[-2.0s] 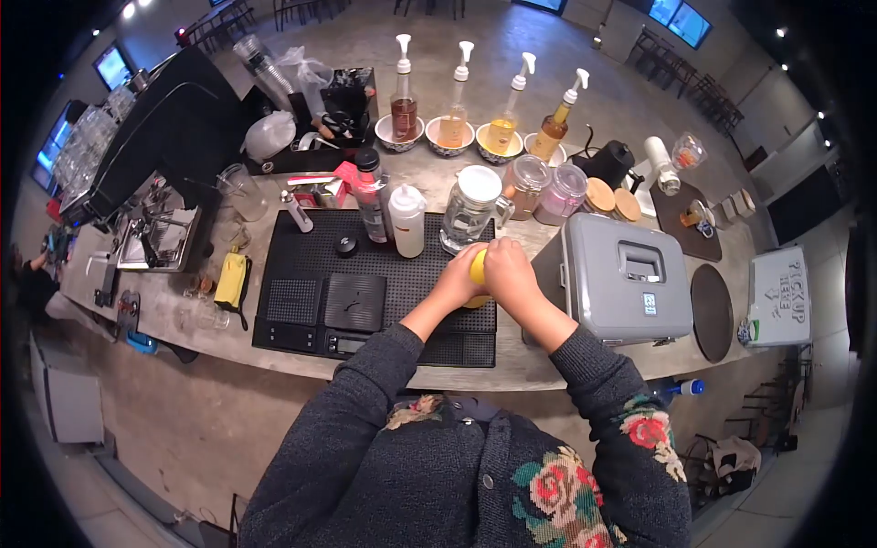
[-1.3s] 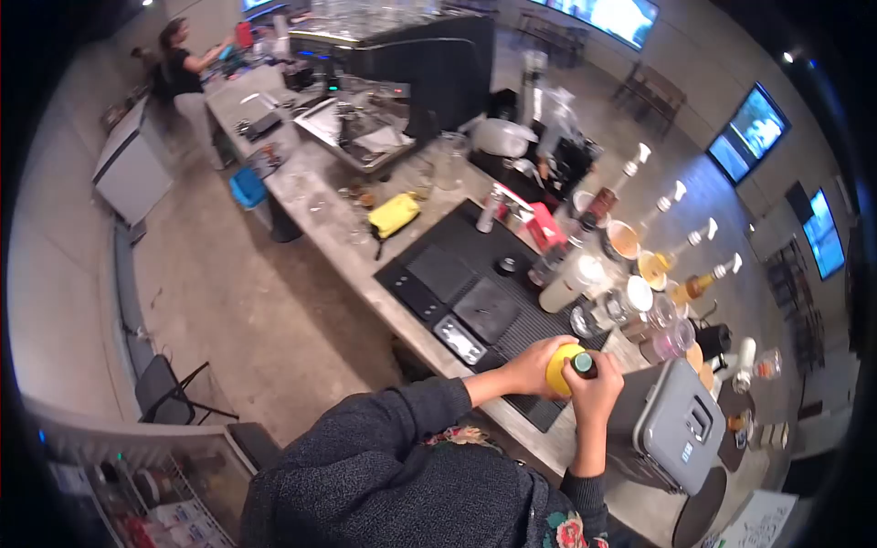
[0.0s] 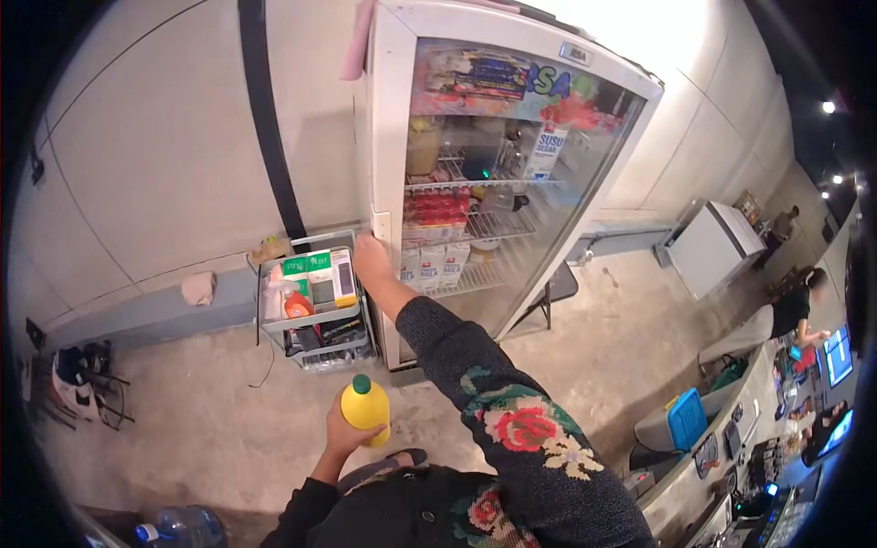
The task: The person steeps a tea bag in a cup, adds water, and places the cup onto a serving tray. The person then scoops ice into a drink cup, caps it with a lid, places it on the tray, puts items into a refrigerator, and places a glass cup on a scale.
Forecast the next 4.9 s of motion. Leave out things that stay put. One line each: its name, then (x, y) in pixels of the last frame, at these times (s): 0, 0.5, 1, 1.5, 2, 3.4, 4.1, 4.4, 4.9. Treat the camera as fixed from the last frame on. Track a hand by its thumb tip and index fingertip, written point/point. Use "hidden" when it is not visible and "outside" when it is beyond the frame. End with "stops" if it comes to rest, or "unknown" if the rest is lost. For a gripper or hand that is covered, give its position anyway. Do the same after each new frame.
yellow lemon juice bottle with green cap: (366, 408) (397, 398) (488, 365) (521, 277) (547, 268) (592, 189) (588, 143) (549, 130) (530, 117)
glass refrigerator door: (493, 185) (550, 216) (673, 297) (669, 253) stops
white Susu Segar milk carton: (545, 151) (545, 151) (545, 151) (545, 151) (545, 151) (545, 151) (542, 162) (524, 292) (512, 280)
left hand: (379, 427)/(350, 389) (410, 416)/(391, 373) (485, 391)/(470, 339) (506, 332)/(513, 281) (524, 279)/(519, 242) (539, 165)/(525, 132) (555, 174)/(532, 120) (525, 288)/(523, 238) (522, 272)/(513, 221)
right hand: (362, 258)/(366, 249) (468, 410)/(468, 391) (656, 422)/(695, 412) (599, 346)/(632, 327) (522, 313)/(540, 292) (552, 233)/(576, 211) (553, 163)/(589, 153) (530, 149)/(557, 139) (515, 130)/(532, 119)

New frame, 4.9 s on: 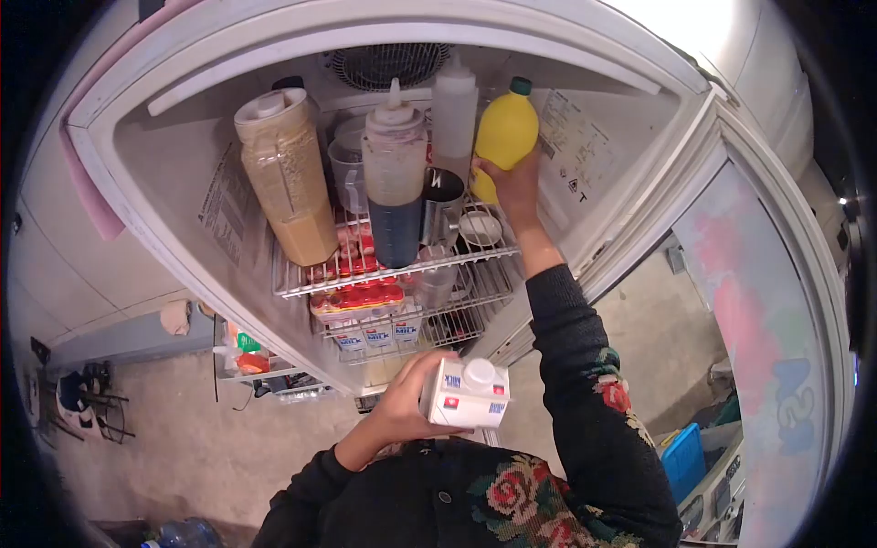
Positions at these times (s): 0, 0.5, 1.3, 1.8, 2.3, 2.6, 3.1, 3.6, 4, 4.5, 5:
yellow lemon juice bottle with green cap: (504, 138) (523, 97) hidden hidden hidden hidden hidden hidden hidden hidden hidden
glass refrigerator door: (699, 349) (699, 349) (691, 416) (676, 511) (509, 419) (479, 369) (486, 350) (578, 476) hidden hidden hidden
white Susu Segar milk carton: (466, 393) (531, 162) (528, 183) (528, 183) (528, 183) (528, 183) (528, 183) hidden hidden hidden hidden
left hand: (461, 424)/(452, 352) (551, 191)/(510, 117) (592, 347)/(589, 294) outside (405, 547)/(415, 536) (361, 482)/(377, 473) (377, 472)/(387, 447) outside outside outside outside
right hand: (483, 158)/(510, 138) (601, 244)/(615, 221) unknown

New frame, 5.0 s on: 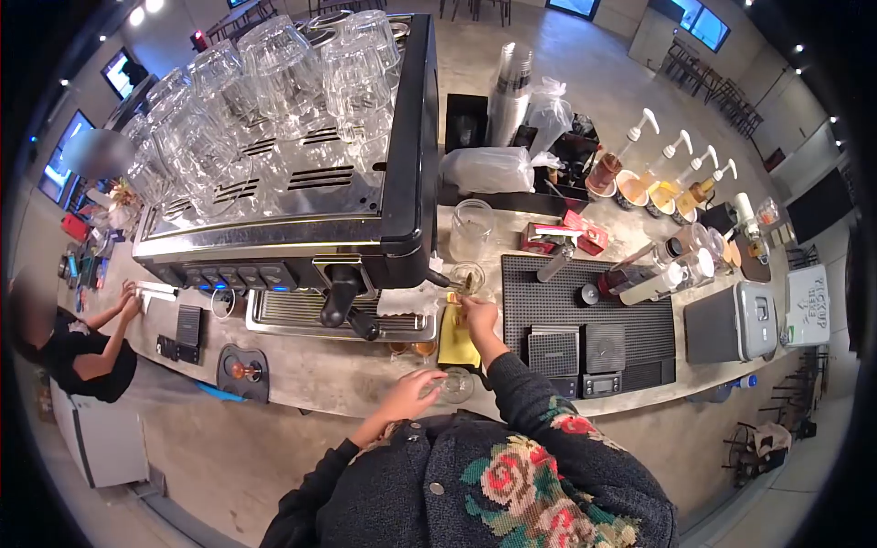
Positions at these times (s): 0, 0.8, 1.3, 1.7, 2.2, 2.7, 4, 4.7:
glass cup of tea: (467, 279) (475, 285) (460, 277) (450, 269) stops
small clear glass: (455, 385) (458, 388) (459, 389) (467, 390) (461, 387) (457, 382) (472, 266) hidden
left hand: (434, 394)/(441, 378) (437, 392)/(443, 378) (439, 394)/(445, 378) (468, 400)/(476, 366) (464, 407)/(472, 370) (465, 400)/(452, 364) (429, 441)/(420, 425) (347, 468)/(347, 452)
right hand: (462, 305)/(459, 308) (479, 301)/(496, 277) (454, 286)/(475, 265) (530, 337)/(536, 320) (533, 364)/(543, 337) (503, 383)/(500, 351) (468, 296)/(481, 266) (374, 454)/(379, 454)

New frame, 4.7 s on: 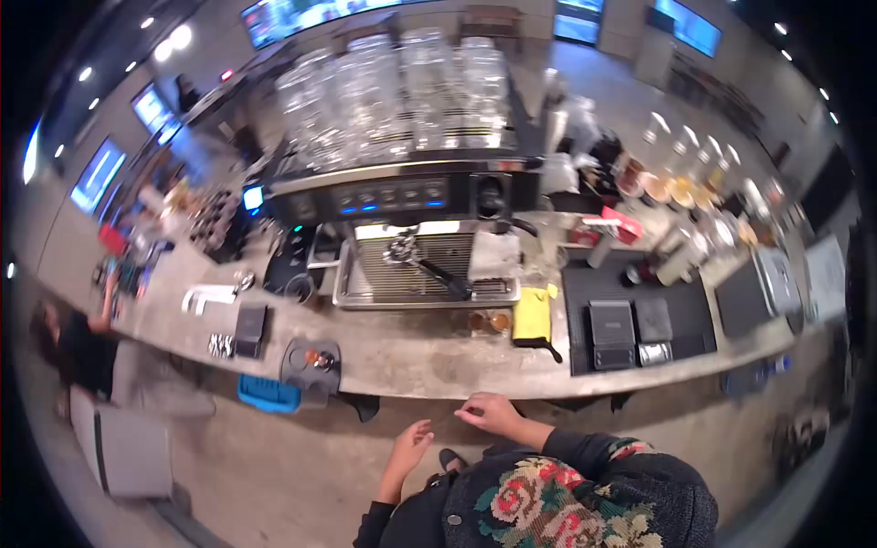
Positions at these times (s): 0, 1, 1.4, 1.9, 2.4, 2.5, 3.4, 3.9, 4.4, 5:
clear plastic cup: hidden (553, 98) (626, 59) (636, 404) (673, 315) stops
left hand: (429, 438)/(427, 425) (562, 327)/(557, 310) (600, 334)/(596, 315) (640, 429)/(633, 393) (678, 341)/(666, 311) (675, 338)/(664, 309) (670, 372)/(672, 362) (713, 349)/(714, 342) (723, 340)/(718, 334) (730, 335)/(726, 327)
right hand: (465, 408)/(469, 408) (545, 87)/(553, 70) (646, 71)/(658, 63) (638, 434)/(645, 403) (687, 387)/(684, 384) (683, 377)/(681, 374) (682, 352)/(685, 353) (805, 256)/(800, 250) (742, 259)/(736, 241) (768, 244)/(764, 223)

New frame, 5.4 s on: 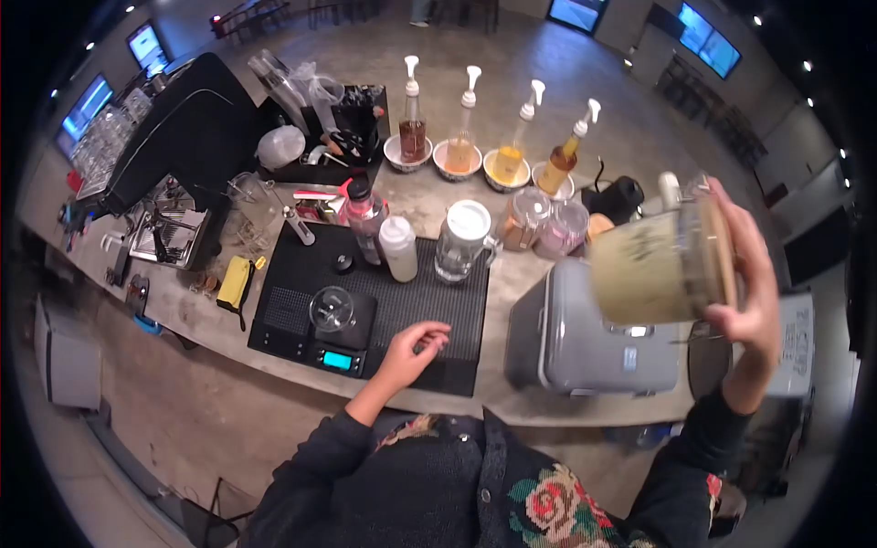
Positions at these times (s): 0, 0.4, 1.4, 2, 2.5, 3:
glass jar of green powder with wooden lid: (665, 263) (419, 356) (439, 365) (425, 355) stops
left hand: (436, 352)/(444, 336) (379, 428)/(387, 420) (435, 359)/(444, 347) (352, 389)/(348, 360) (359, 398)/(351, 364) (361, 416)/(369, 404)
right hand: (698, 318)/(702, 191) (412, 382)/(417, 329) (419, 398)/(430, 399) (413, 397)/(423, 397) (407, 400)/(424, 378) (417, 382)/(412, 363)

